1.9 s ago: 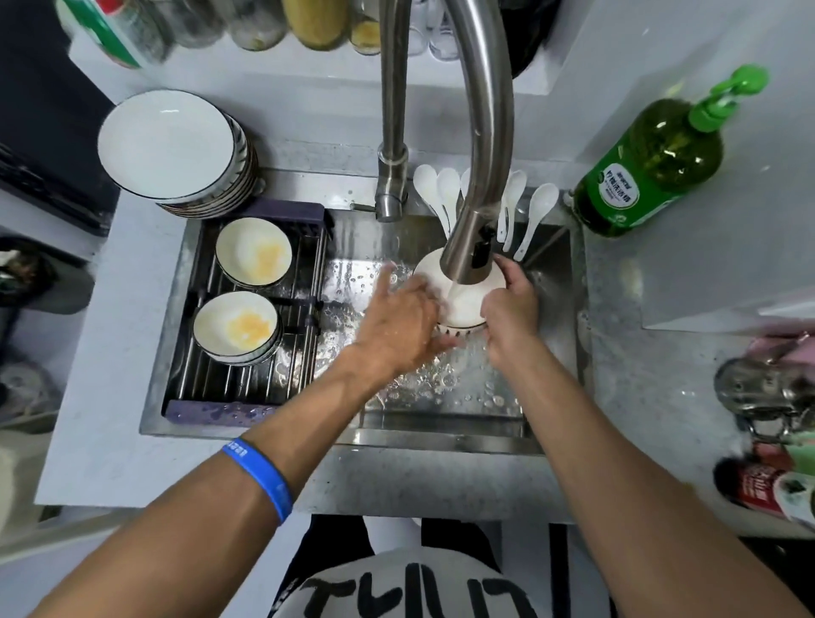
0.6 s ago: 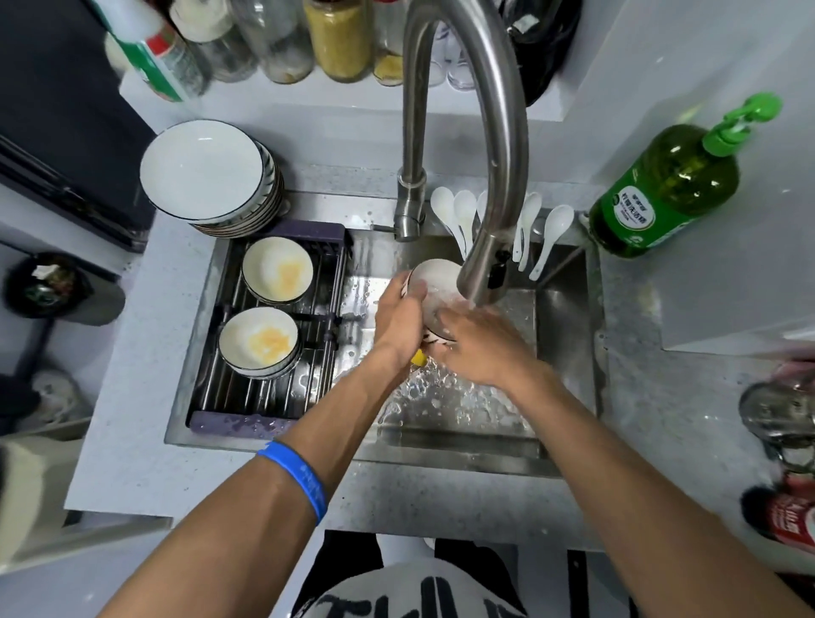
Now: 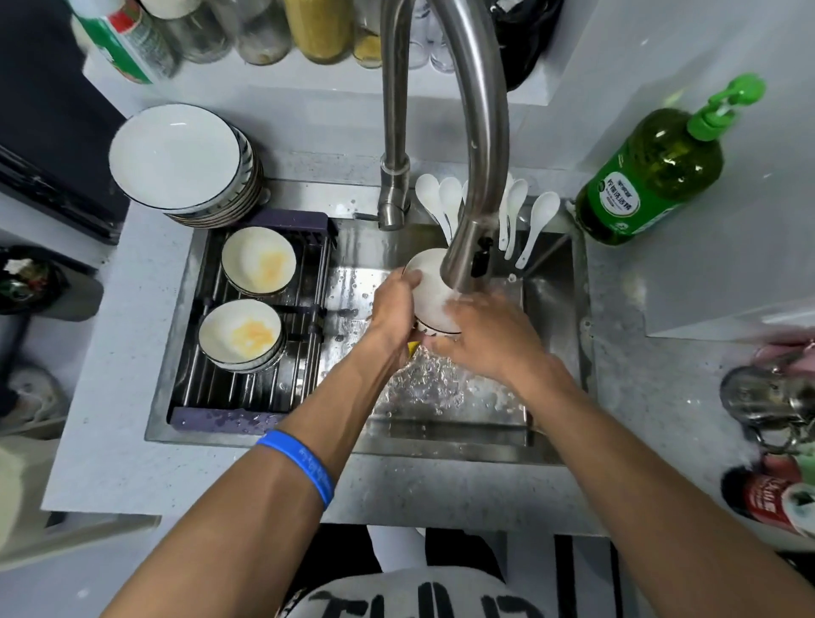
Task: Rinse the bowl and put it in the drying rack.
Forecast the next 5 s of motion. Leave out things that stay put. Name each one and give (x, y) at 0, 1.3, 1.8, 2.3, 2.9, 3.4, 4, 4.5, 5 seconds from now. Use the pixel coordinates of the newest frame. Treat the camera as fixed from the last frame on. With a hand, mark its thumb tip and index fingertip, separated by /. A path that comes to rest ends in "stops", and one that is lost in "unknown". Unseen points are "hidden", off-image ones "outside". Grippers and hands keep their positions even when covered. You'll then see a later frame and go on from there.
white bowl with dark stripes: (437, 292) (424, 300) (461, 311) (450, 304) (452, 310) (430, 309) (459, 300) (454, 313) (578, 365)
left hand: (410, 278)/(424, 274) (402, 302)/(408, 297) (425, 276)/(446, 290) (452, 353)/(448, 323) (430, 309)/(441, 308) (409, 313)/(421, 309) (423, 318)/(442, 302) (444, 278)/(446, 267) (452, 300)/(464, 301)
right hand: (426, 336)/(434, 318) (420, 350)/(400, 329) (470, 319)/(456, 291) (465, 325)/(454, 300) (477, 317)/(470, 273) (419, 348)/(445, 290) (461, 347)/(452, 344) (451, 310)/(442, 306) (574, 357)/(574, 363)

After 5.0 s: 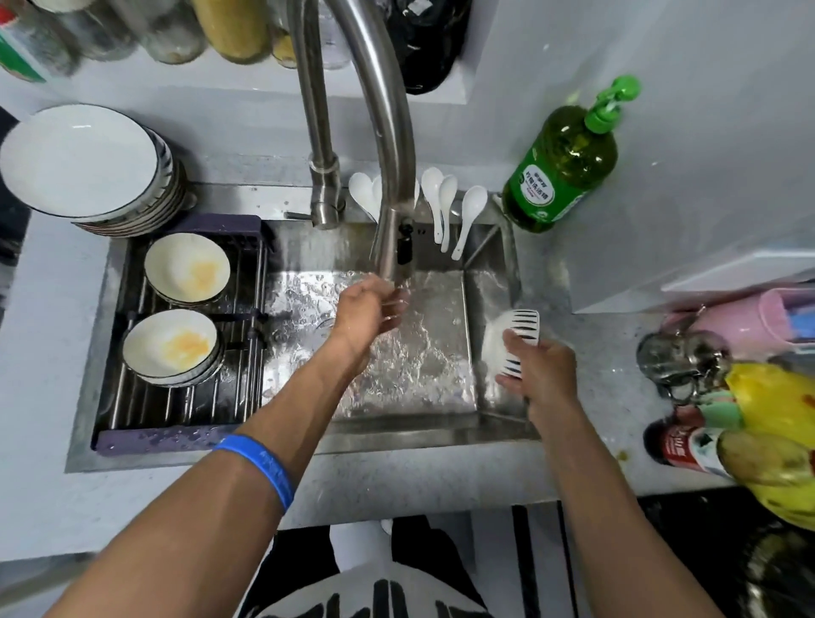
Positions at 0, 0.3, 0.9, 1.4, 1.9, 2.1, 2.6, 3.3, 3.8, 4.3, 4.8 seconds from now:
white bowl with dark stripes: (511, 344) (542, 334) (559, 332) stops
white bowl with black rim: (169, 344) (169, 344) (140, 345) (135, 304) (370, 287) (385, 289) (348, 302) (383, 302) (373, 291) (373, 295) (397, 302)
left hand: (387, 291)/(400, 292) (343, 309)/(358, 302) (143, 364)/(119, 365) (162, 326)/(144, 315) (356, 305)/(345, 290) (363, 293)/(357, 290) (324, 304)/(331, 301) (395, 284)/(389, 271) (357, 271)/(372, 277) (351, 278)/(369, 282) (414, 267)/(401, 269)
right hand: (504, 336)/(506, 341) (515, 349)/(520, 352) (380, 308)/(380, 309) (370, 303)/(366, 302) (377, 336)/(375, 318) (397, 324)/(396, 319) (383, 309)/(383, 307) (397, 315)/(394, 315) (395, 323)/(394, 313) (388, 315)/(390, 313) (416, 305)/(414, 305)

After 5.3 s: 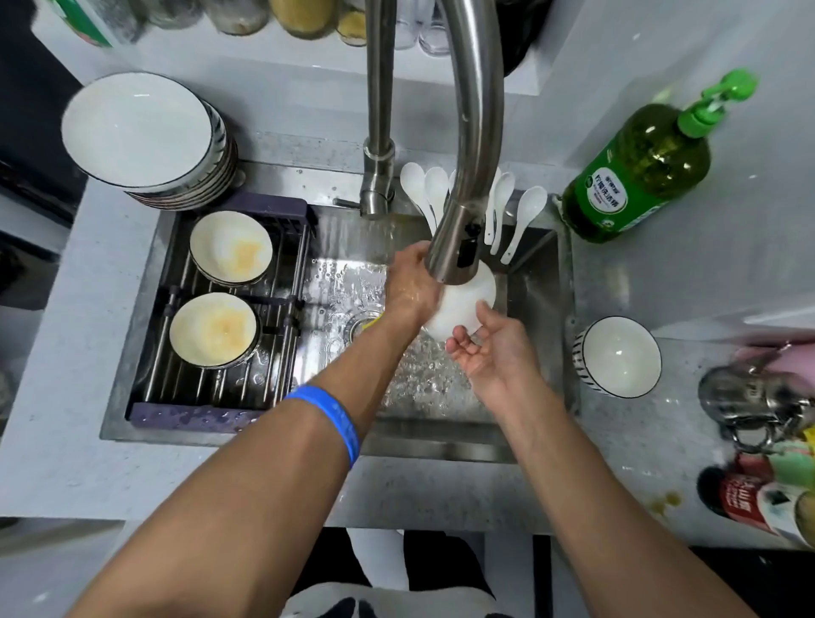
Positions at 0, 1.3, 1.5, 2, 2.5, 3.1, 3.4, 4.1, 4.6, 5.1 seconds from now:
white bowl with black rim: (460, 299) (447, 301) (435, 300) (425, 289) (420, 286) (482, 313) (442, 305) (451, 326) (447, 296) (429, 294)
left hand: (454, 262)/(448, 262) (414, 280)/(425, 281) (411, 279)/(426, 277) (402, 269)/(408, 254) (392, 273)/(398, 255) (479, 280)/(464, 285) (434, 285)/(438, 280) (456, 325)/(459, 309) (455, 332)/(438, 320) (407, 284)/(415, 278)
right hand: (468, 308)/(466, 311) (465, 316)/(467, 288) (443, 323)/(449, 305) (430, 350)/(418, 315) (423, 341)/(415, 327) (465, 350)/(455, 348) (438, 302)/(435, 289) (473, 286)/(453, 308) (468, 313)/(473, 256) (429, 338)/(426, 308)

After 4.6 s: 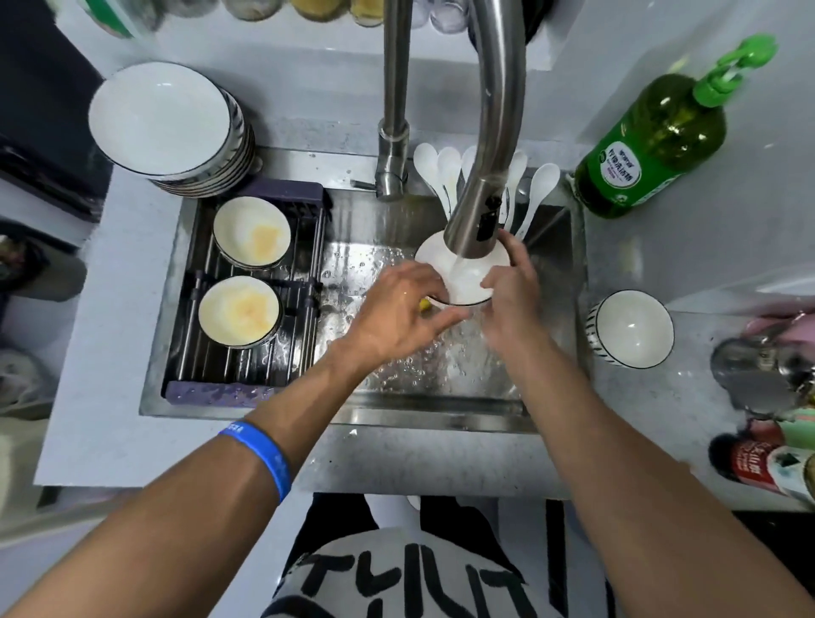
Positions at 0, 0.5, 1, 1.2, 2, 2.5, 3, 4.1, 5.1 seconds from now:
white bowl with black rim: (461, 270) (454, 275) (463, 266) (460, 269) (461, 274) (476, 271) (531, 280) (440, 249) (472, 274)
left hand: (470, 305)/(453, 295) (422, 261)/(428, 255) (425, 238)/(423, 235) (419, 243)/(418, 236) (426, 246)/(430, 245) (433, 265)/(446, 258) (509, 250)/(494, 248) (433, 300)/(442, 276) (451, 247)/(459, 253)
right hand: (482, 287)/(486, 232) (444, 312)/(440, 284) (434, 321)/(424, 287) (442, 318)/(432, 286) (432, 316)/(425, 297) (451, 316)/(439, 301) (463, 303)/(456, 296) (464, 286)/(469, 239) (447, 305)/(443, 308)

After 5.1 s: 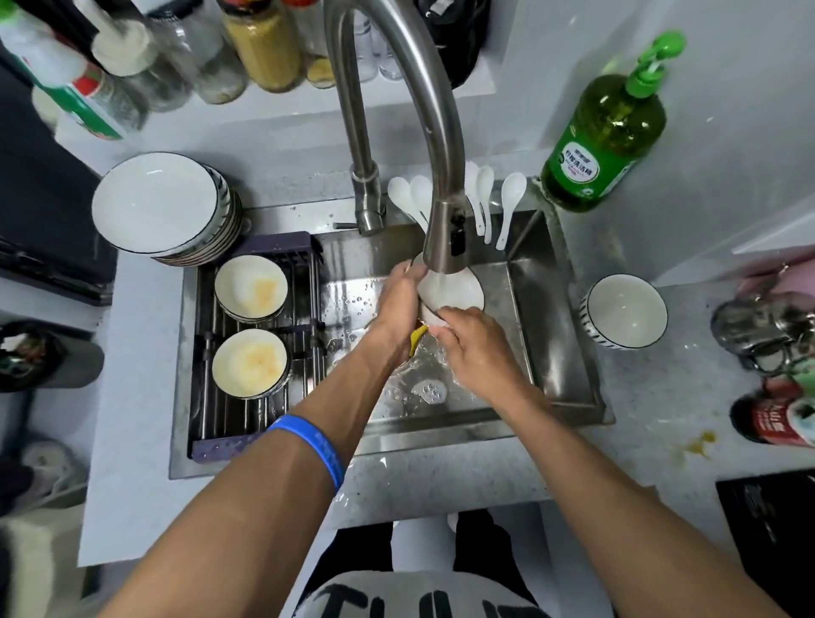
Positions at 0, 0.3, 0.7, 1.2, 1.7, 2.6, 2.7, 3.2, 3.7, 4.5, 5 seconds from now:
white bowl with black rim: (448, 291) (465, 306) (494, 307) (597, 224) (594, 235) stops
white bowl with black rim: (250, 363) (250, 363) (250, 363) (250, 363) (240, 364) (395, 301) (423, 294) (443, 308) (429, 313) (452, 320) (434, 313)
left hand: (433, 268)/(442, 272) (495, 269)/(467, 271) (448, 279)/(458, 288) (421, 304)/(434, 303) (301, 343)/(294, 338) (375, 320)/(364, 303) (407, 314)/(396, 299) (423, 320)/(412, 309) (384, 323)/(392, 317) (409, 320)/(416, 313) (391, 334)/(396, 326)
right hand: (440, 323)/(436, 326) (467, 308)/(462, 300) (507, 293)/(500, 295) (568, 245)/(571, 241) (517, 264)/(532, 265) (442, 313)/(435, 309) (448, 321)/(443, 306) (442, 337)/(440, 332) (441, 312)/(441, 320) (467, 317)/(467, 322) (438, 335)/(442, 342)

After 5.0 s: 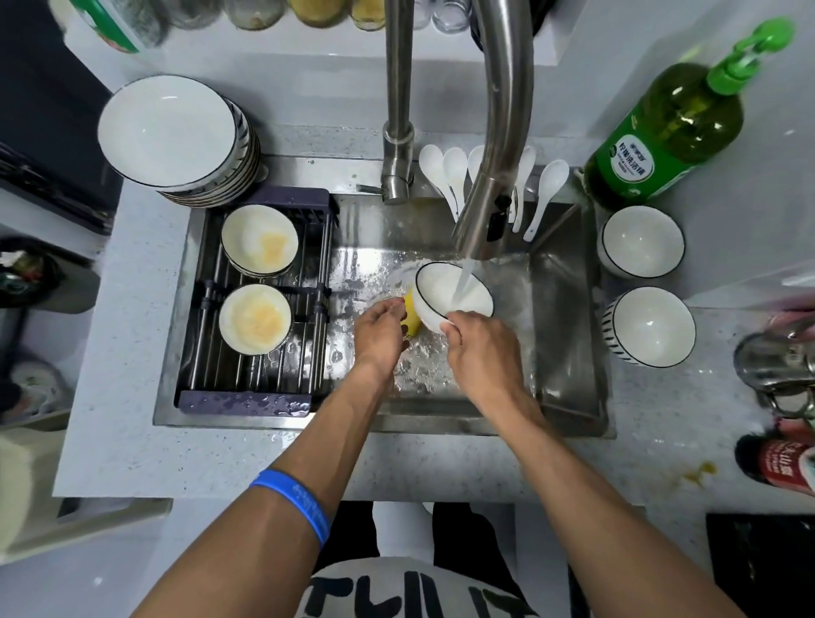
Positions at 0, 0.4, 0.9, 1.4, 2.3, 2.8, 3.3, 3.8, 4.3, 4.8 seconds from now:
white bowl with black rim: (452, 297) (467, 293) (465, 288) (471, 281) (443, 282) (458, 269) (485, 277) (446, 268) (499, 281) (452, 254)
left hand: (402, 311)/(409, 303) (400, 312)/(408, 303) (398, 315)/(405, 306) (449, 296)/(456, 277) (422, 262)/(431, 267) (481, 264)/(472, 267) (463, 270)/(470, 271) (421, 263)/(431, 256) (472, 263)/(462, 268) (426, 268)/(433, 260)
right hand: (452, 321)/(455, 329) (461, 321)/(462, 328) (468, 316)/(466, 320) (486, 346)/(475, 332) (434, 302)/(431, 299) (469, 285)/(461, 276) (462, 318)/(456, 305) (456, 322)/(439, 310) (486, 328)/(481, 347) (457, 318)/(445, 316)

